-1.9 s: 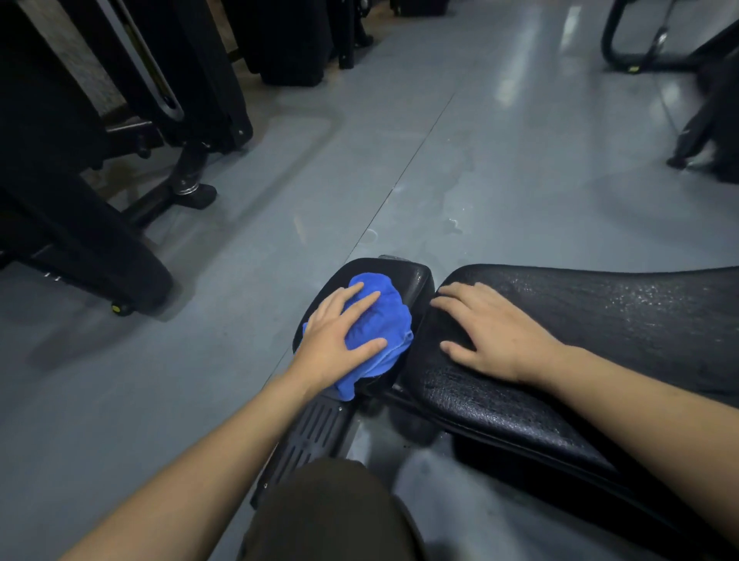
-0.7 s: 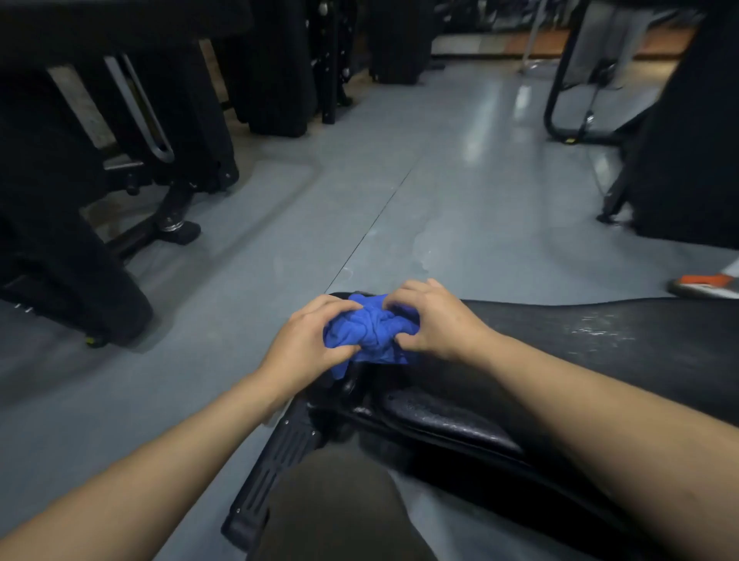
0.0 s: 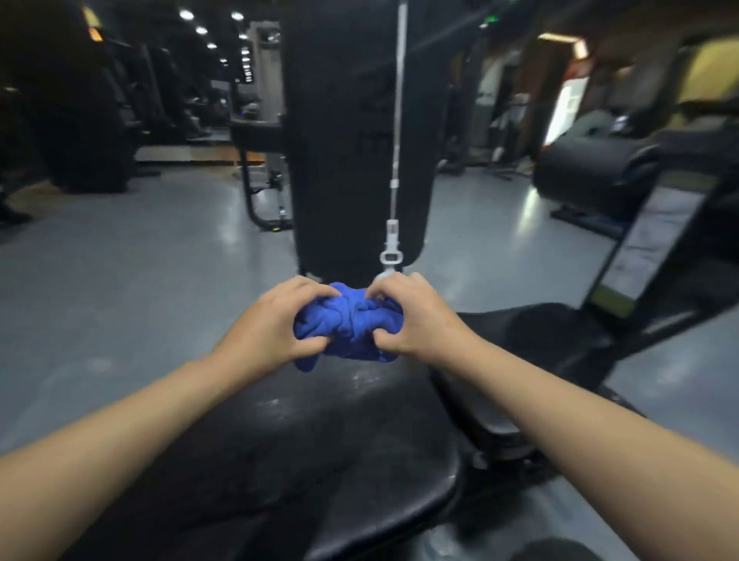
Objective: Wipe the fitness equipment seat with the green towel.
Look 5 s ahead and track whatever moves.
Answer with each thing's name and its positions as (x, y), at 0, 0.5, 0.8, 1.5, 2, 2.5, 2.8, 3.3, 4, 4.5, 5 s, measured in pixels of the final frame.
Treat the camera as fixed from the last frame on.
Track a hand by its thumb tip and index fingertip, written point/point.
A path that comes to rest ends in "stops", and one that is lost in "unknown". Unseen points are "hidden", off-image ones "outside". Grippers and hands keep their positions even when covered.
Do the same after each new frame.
blue towel: (348, 323) (626, 209) outside (714, 163) (706, 161) stops
light green towel: hidden outside outside outside outside (689, 217) (536, 344) (499, 399) (466, 384) (440, 349) (489, 406)
left hand: (321, 341)/(335, 299) (617, 218)/(637, 172) (734, 130)/outside outside/(731, 134) outside (649, 222)/(638, 184) (521, 328)/(504, 310) (477, 360)/(475, 336) (412, 374)/(407, 351) (409, 378)/(404, 355) (433, 405)/(431, 378)
right hand: (379, 333)/(370, 306) (695, 215)/(681, 181) outside outside outside (645, 220)/(644, 190) (515, 321)/(534, 326) (496, 372)/(497, 340) (444, 389)/(436, 358) (418, 347)/(411, 332) (472, 414)/(462, 382)

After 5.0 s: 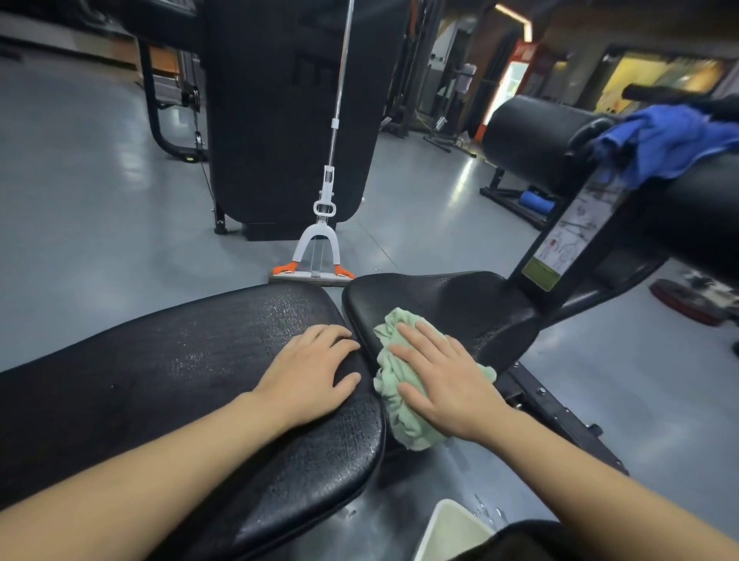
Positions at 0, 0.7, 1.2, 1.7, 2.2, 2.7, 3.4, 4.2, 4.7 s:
light green towel: (420, 377) (382, 318) (434, 382) (480, 325) (449, 359) (497, 309) (454, 330) (379, 322) (421, 293)
right hand: (400, 384)/(392, 348) (359, 305)/(355, 286) (418, 389)/(412, 350) (486, 311)/(480, 290) (429, 351)/(437, 317) (491, 293)/(499, 281) (428, 327)/(427, 298) (350, 325)/(357, 291) (399, 280)/(409, 273)

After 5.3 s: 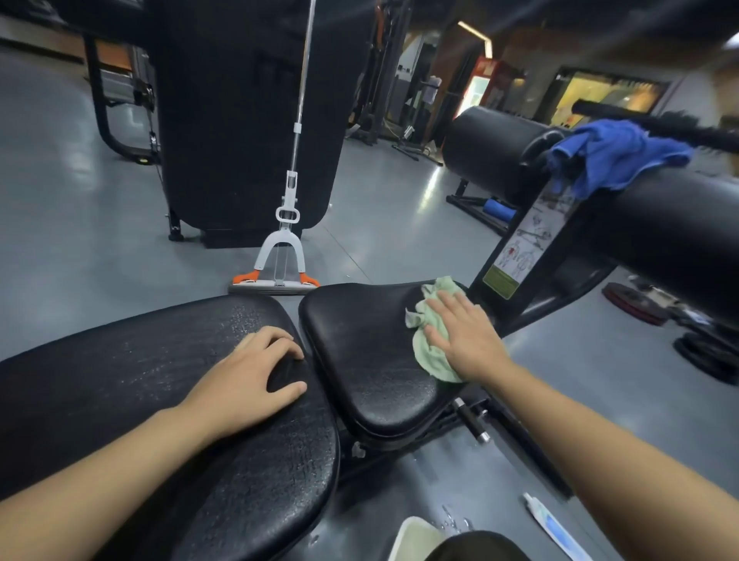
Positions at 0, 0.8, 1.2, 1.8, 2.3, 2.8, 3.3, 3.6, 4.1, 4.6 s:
light green towel: (441, 329) (359, 295) (417, 294) (329, 311) (357, 378) (347, 360) (410, 394) (453, 349) (450, 358) (462, 311)
left hand: (307, 384)/(304, 360) (300, 372)/(298, 338) (301, 371)/(296, 336) (300, 370)/(291, 334) (296, 374)/(283, 336) (295, 374)/(284, 336) (291, 383)/(286, 342) stops
right hand: (426, 325)/(429, 299) (332, 276)/(348, 289) (397, 277)/(403, 279) (295, 300)/(299, 297) (334, 400)/(320, 363) (325, 382)/(313, 337) (393, 411)/(391, 366) (452, 350)/(443, 322) (434, 356)/(447, 324) (462, 295)/(473, 288)

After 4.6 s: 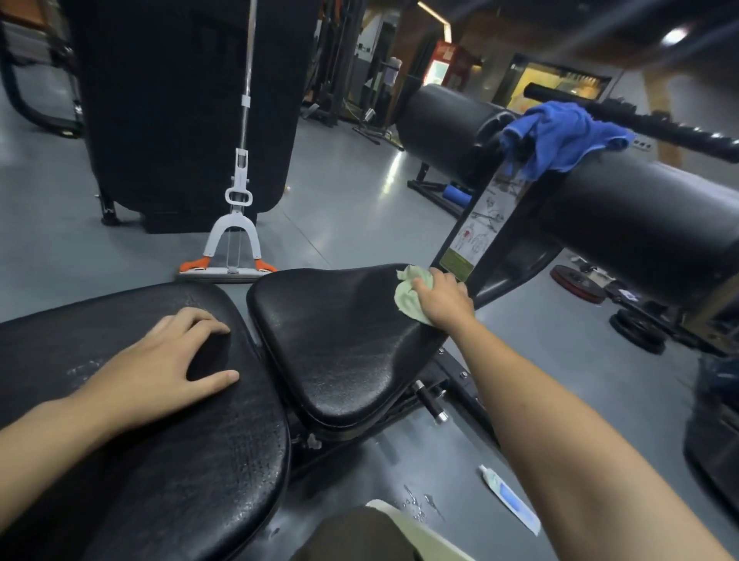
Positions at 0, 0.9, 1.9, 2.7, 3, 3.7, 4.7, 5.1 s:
light green towel: (419, 294) (282, 371) (191, 307) (195, 422) (195, 334) (108, 463) (39, 518) outside
left hand: (239, 374)/(232, 329) (153, 435)/(167, 367) (25, 461)/(53, 377) outside/(29, 413) outside/(4, 413) outside outside outside
right hand: (419, 278)/(430, 271) (239, 384)/(239, 353) (156, 313)/(169, 284) (168, 453)/(140, 407) (156, 342)/(158, 303) (62, 514)/(23, 454) outside outside

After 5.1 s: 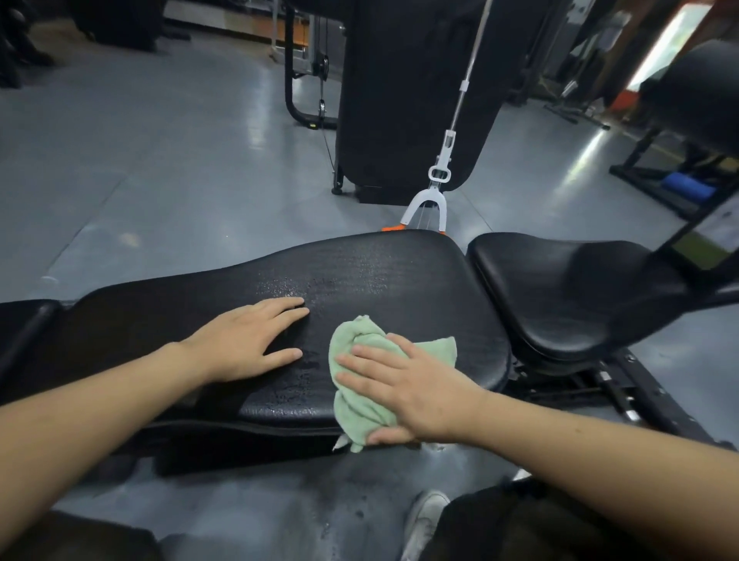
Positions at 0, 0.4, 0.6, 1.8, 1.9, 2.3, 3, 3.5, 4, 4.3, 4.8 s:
light green towel: (381, 379) (471, 359) (473, 359) (322, 261) (320, 266) (313, 346) (330, 279) (292, 336) (285, 297) (265, 347) (255, 283)
left hand: (302, 348)/(309, 304) (325, 358)/(332, 311) (321, 361)/(329, 313) (227, 377)/(246, 333) (227, 376)/(247, 333) (237, 368)/(247, 325) (209, 357)/(225, 319) (189, 366)/(208, 324) (181, 364)/(199, 324) (167, 369)/(185, 328) (143, 369)/(165, 328)
right hand: (366, 435)/(344, 371) (466, 415)/(439, 338) (466, 418)/(439, 336) (283, 273)/(295, 242) (282, 280)/(293, 249) (285, 381)/(272, 329) (290, 292)/(301, 259) (262, 369)/(250, 324) (245, 317)/(256, 278) (226, 381)/(224, 333) (214, 296)/(226, 263)

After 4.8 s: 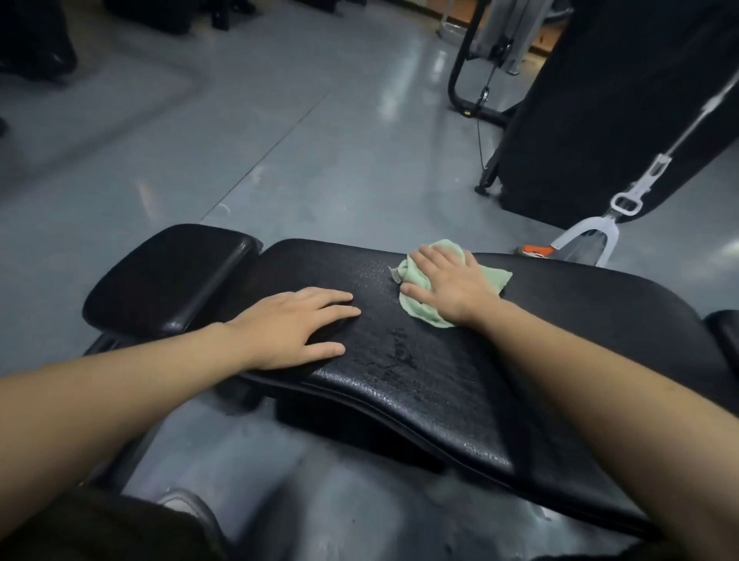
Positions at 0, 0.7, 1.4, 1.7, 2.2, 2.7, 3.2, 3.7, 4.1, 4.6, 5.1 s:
light green towel: (441, 283) (418, 284) (393, 349) (394, 281) (358, 347) (355, 279) (322, 312) (309, 280) (278, 307) (269, 274) (243, 306)
left hand: (344, 345)/(359, 306) (316, 341)/(330, 302) (292, 340)/(306, 300) (288, 337)/(302, 297) (274, 342)/(287, 297) (268, 337)/(283, 293) (250, 339)/(266, 295) (244, 334)/(255, 287) (217, 332)/(227, 288) (191, 334)/(190, 273) (189, 337)/(188, 273)
right hand: (403, 285)/(413, 251) (381, 292)/(385, 255) (360, 387)/(350, 320) (353, 285)/(364, 249) (321, 386)/(317, 322) (316, 282)/(331, 248) (287, 334)/(283, 290) (265, 290)/(282, 255) (233, 337)/(245, 282) (226, 281)/(245, 267) (203, 319)/(222, 312)

